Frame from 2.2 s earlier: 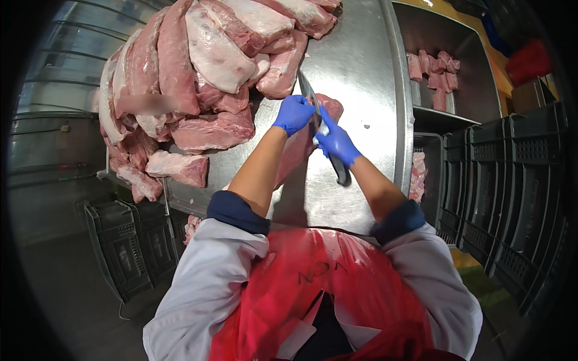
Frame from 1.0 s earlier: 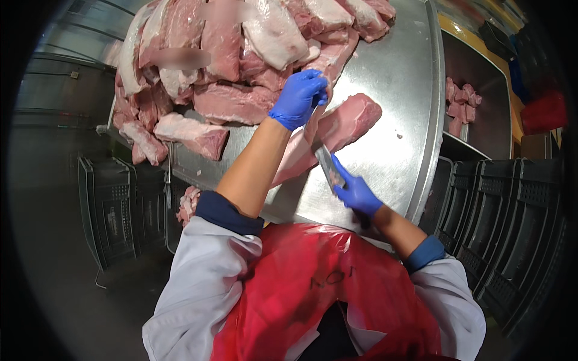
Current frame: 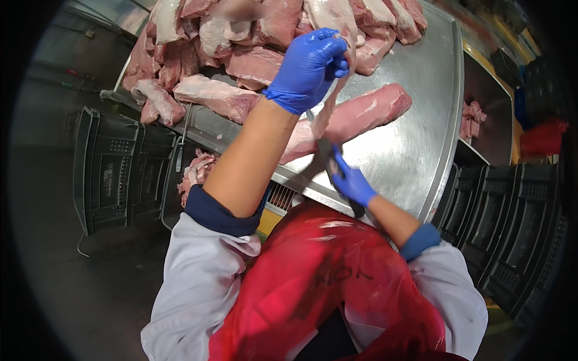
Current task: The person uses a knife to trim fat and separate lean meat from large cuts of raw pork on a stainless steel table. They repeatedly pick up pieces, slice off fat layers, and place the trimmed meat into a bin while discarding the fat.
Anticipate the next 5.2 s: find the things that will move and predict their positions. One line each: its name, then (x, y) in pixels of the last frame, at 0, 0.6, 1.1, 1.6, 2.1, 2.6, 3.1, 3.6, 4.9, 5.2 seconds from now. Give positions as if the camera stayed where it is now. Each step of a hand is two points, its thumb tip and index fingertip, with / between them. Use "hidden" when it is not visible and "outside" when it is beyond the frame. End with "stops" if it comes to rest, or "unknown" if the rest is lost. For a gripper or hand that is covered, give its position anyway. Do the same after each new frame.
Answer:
large knife with black handle: (331, 164) (305, 148) (295, 159) (284, 173) (287, 164) (279, 169) (306, 148) (284, 170) (419, 180) (423, 171)
smooth pink pork loin: (343, 122) (341, 119) (329, 120) (305, 130) (292, 132) (292, 132) (303, 129) (299, 129) (343, 133) (348, 132)
long strip of pork fat: (334, 94) (277, 95) (193, 110) (123, 155) (119, 200) (164, 200) hidden hidden hidden hidden
left hand: (344, 42)/(345, 44) (257, 37)/(263, 36) (149, 75)/(155, 69) (73, 141)/(73, 145) (62, 211)/(59, 199) (139, 197)/(132, 197) (258, 143)/(257, 141) (242, 144)/(242, 145) (336, 157)/(327, 128) (366, 98)/(357, 98)
right hand: (333, 171)/(335, 145) (303, 146)/(303, 121) (299, 167)/(300, 145) (289, 179)/(283, 152) (293, 177)/(286, 149) (281, 177)/(277, 150) (307, 162)/(310, 132) (289, 175)/(272, 154) (410, 196)/(429, 173) (417, 182)/(433, 161)

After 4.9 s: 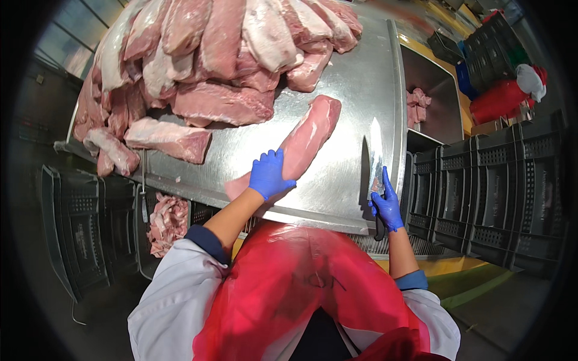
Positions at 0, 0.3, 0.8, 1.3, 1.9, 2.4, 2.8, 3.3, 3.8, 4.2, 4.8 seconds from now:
large knife with black handle: (377, 179) (379, 169) (339, 132) (339, 152) (317, 164) (311, 201) (295, 206) (291, 176) (290, 184) (362, 203) (367, 138)
smooth pink pork loin: (294, 152) (299, 149) (299, 156) (301, 156) (304, 154) (288, 164) (287, 165) (291, 156) (308, 127) (308, 127) (313, 125)
thin pink pork trimming: hidden hidden hidden hidden (299, 116) (243, 136) (142, 239) hidden hidden hidden hidden
lean pork end chunk: hidden hidden hidden hidden hidden hidden hidden hidden (248, 142) (332, 67) hidden
left hand: (293, 177)/(279, 151) (311, 113)/(302, 115) (313, 117)/(310, 122) (313, 113)/(309, 118) (295, 102)/(295, 108) (228, 120)/(229, 122) (95, 253)/(95, 237) (273, 198)/(264, 172) (247, 163)/(233, 137) (316, 93)/(306, 67) (303, 147)/(291, 126)
right hand: (372, 196)/(385, 170) (375, 181)/(387, 157) (340, 140)/(341, 118) (340, 152)/(334, 131) (321, 171)/(315, 145) (315, 205)/(310, 178) (303, 218)/(294, 187) (304, 195)/(297, 166) (300, 198)/(294, 170) (362, 216)/(370, 193) (364, 149)/(367, 136)

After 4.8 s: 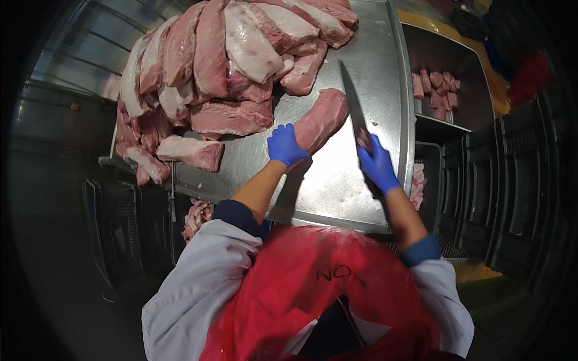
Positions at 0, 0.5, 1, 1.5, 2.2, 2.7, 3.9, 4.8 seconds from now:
large knife with black handle: (362, 135) (321, 145) (370, 203) (413, 227) (411, 208) (398, 228) (397, 178) (390, 170)
smooth pink pork loin: (312, 128) (313, 129) (315, 117) (313, 116) (439, 37) hidden hidden hidden
long pork loin with fat cap: (182, 43) (182, 43) (182, 43) (182, 43) (182, 41) (188, 42) (297, 138) (362, 145)
lean pork middle chunk: hidden hidden (287, 154) (450, 63) hidden hidden hidden hidden
left hand: (305, 151)/(292, 132) (305, 155)/(295, 138) (278, 141)/(284, 131) (318, 121)/(299, 103) (197, 52)/(168, 52) (187, 59)/(194, 62) (280, 167)/(273, 135) (351, 90)/(338, 92)
right hand: (359, 148)/(363, 134) (329, 153)/(331, 149) (372, 213)/(376, 204) (406, 235)/(407, 235) (404, 218)/(407, 213) (388, 240)/(391, 237) (394, 194)/(396, 189) (377, 177)/(382, 174)

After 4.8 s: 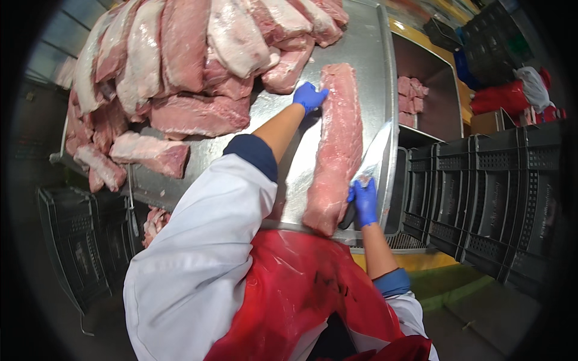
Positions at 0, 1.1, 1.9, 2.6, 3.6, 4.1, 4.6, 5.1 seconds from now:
large knife with black handle: (367, 175) (348, 99) (337, 118) (332, 177) (346, 158) (427, 134) (376, 153) (359, 114)
long pork loin with fat cap: (337, 149) (331, 146) (324, 141) (332, 143) (311, 146) (305, 129) (290, 141) (282, 147)
short fatty pork trimming: hidden hidden (332, 89) (211, 96) hidden hidden hidden hidden
left hand: (329, 91)/(313, 91) (333, 83)/(331, 86) (347, 63)/(342, 67) (144, 97)/(154, 74) (308, 195)/(310, 170) (314, 130)/(308, 103) (340, 118)/(342, 92) (341, 108)/(345, 84)
right hand: (354, 182)/(359, 178) (347, 103)/(347, 85) (341, 127)/(336, 102) (337, 188)/(332, 157) (339, 182)/(352, 147) (424, 135)/(430, 115) (368, 162)/(384, 145) (357, 111)/(373, 97)

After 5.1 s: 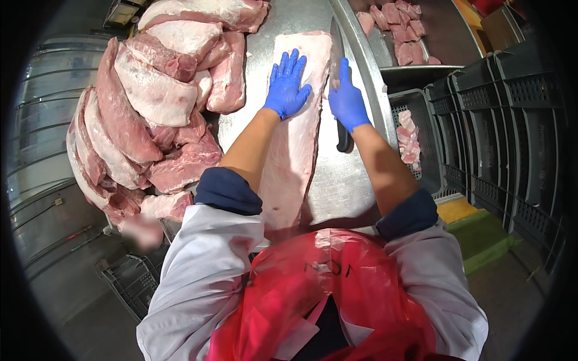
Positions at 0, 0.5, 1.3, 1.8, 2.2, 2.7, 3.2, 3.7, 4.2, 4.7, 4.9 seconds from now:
large knife with black handle: (339, 83) (335, 89) (324, 127) (311, 222) (345, 279) (409, 251) (420, 185) (302, 142) (276, 189) (278, 241) (244, 227)
long pork loin with fat cap: (293, 131) (293, 131) (293, 131) (293, 131) (303, 103) (283, 127) (285, 124) (270, 141) (275, 145) (256, 170) (245, 189)
long meaty pork strip: hidden hidden hidden hidden hidden (313, 88) (310, 114) (248, 141) (234, 161) (185, 200) (164, 235)
right hand: (334, 81)/(347, 54) (329, 91)/(336, 61) (321, 131)/(326, 97) (312, 223)/(322, 192) (347, 292)/(354, 268) (402, 267)/(423, 241) (418, 206)/(429, 168) (299, 156)/(303, 119) (269, 192)/(257, 160) (276, 248)/(269, 224) (247, 235)/(239, 210)

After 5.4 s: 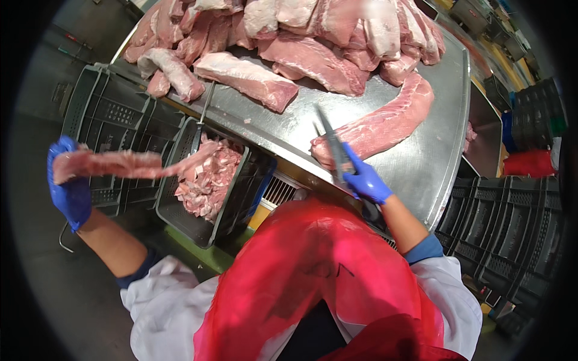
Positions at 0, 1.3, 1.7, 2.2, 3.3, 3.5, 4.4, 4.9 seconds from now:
large knife with black handle: (345, 167) (444, 142) (440, 146) (440, 136) (429, 150) (436, 130) (437, 174) (416, 154)
long pork loin with fat cap: (384, 125) (402, 139) (395, 143) (397, 146) (405, 146) (418, 150) stops
left hand: (67, 164)/(74, 157) (392, 154)/(388, 122) (393, 156)/(390, 128) (393, 159)/(393, 135) (417, 111)/(409, 110) (436, 117)/(428, 115) (444, 86)/(438, 86) (451, 76)/(449, 76)
right hand: (346, 176)/(347, 145) (443, 141)/(455, 130) (438, 146)/(445, 132) (435, 141)/(442, 126) (430, 147)/(431, 130) (437, 132)/(437, 113) (438, 178)/(432, 152) (419, 166)/(415, 139)

